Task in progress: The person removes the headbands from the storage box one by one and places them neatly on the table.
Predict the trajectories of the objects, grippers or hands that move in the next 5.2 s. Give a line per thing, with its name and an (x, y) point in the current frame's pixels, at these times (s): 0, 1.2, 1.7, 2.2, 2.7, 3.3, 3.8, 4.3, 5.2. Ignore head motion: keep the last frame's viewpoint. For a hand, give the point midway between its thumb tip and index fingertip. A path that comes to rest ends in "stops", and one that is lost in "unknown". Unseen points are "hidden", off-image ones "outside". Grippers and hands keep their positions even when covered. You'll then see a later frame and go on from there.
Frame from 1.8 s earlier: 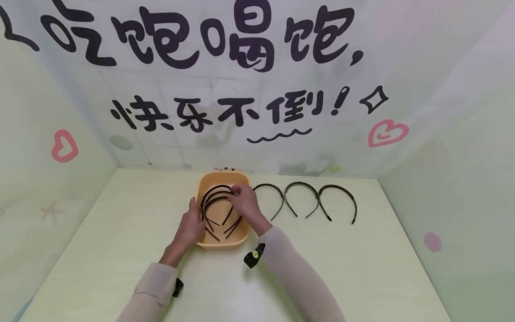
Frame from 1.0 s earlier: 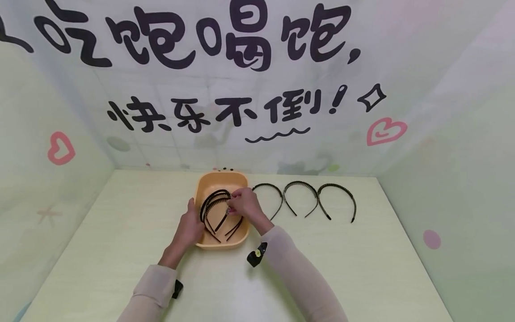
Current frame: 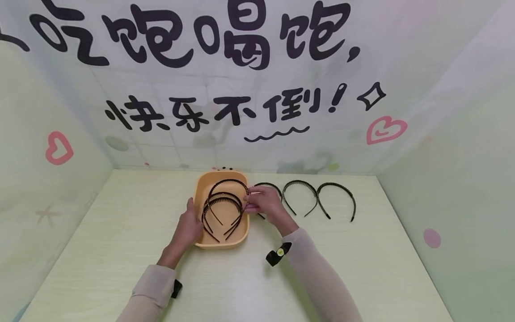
thin black toothed headband: (228, 199) (269, 225) (271, 236) (268, 244) (269, 245) stops
right hand: (240, 193) (280, 219) (283, 231) (279, 237) (280, 237) (281, 240) (281, 226) (250, 212) (215, 207)

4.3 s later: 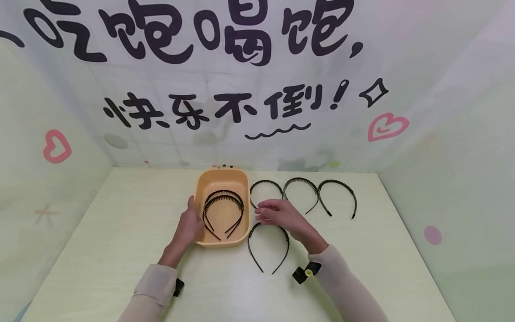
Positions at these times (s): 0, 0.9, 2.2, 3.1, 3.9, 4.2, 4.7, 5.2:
black headband with long comb teeth: (224, 216) (224, 216) (217, 211) (224, 212) (230, 208) (234, 207) (239, 207) (242, 205)
right hand: (251, 210) (217, 205) (219, 198) (227, 199) (236, 196) (239, 196) (243, 194) (250, 195)

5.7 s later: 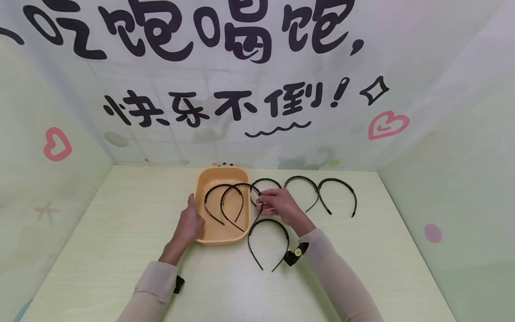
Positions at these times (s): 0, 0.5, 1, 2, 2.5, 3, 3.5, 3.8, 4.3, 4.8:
black headband with long comb teeth: (242, 206) (253, 211) (264, 216) (289, 222) (301, 227) (310, 233) stops
right hand: (251, 197) (263, 201) (275, 208) (298, 217) (310, 224) (320, 229) stops

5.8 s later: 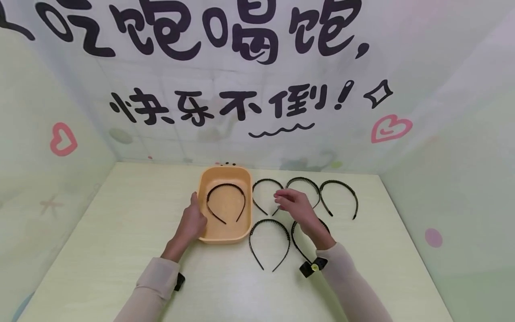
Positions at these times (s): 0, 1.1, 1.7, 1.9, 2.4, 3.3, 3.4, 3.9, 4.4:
right hand: (269, 196) (227, 186) (221, 189) (221, 189) (218, 190) (221, 192) stops

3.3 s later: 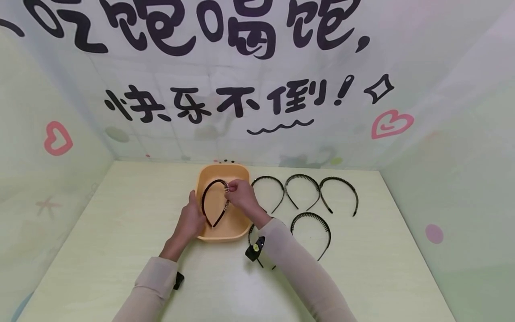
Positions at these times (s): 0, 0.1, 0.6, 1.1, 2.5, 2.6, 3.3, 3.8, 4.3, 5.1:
thin black toothed headband: (216, 202) (216, 202) (217, 200) (219, 201) (234, 207) (236, 209) (247, 212) (256, 213) (268, 217) (296, 219)
right hand: (220, 190) (219, 190) (219, 188) (222, 188) (241, 194) (243, 195) (255, 198) (265, 201) (275, 205) (304, 209)

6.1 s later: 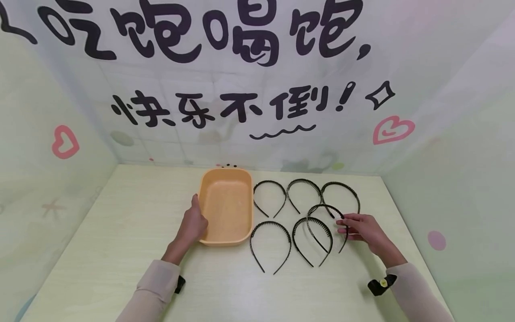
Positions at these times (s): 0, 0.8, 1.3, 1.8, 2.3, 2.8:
thin black toothed headband: (327, 227) (345, 233) (351, 237) (355, 243) (355, 246) (354, 247)
right hand: (335, 217) (352, 225) (358, 230) (363, 234) (362, 238) (364, 239)

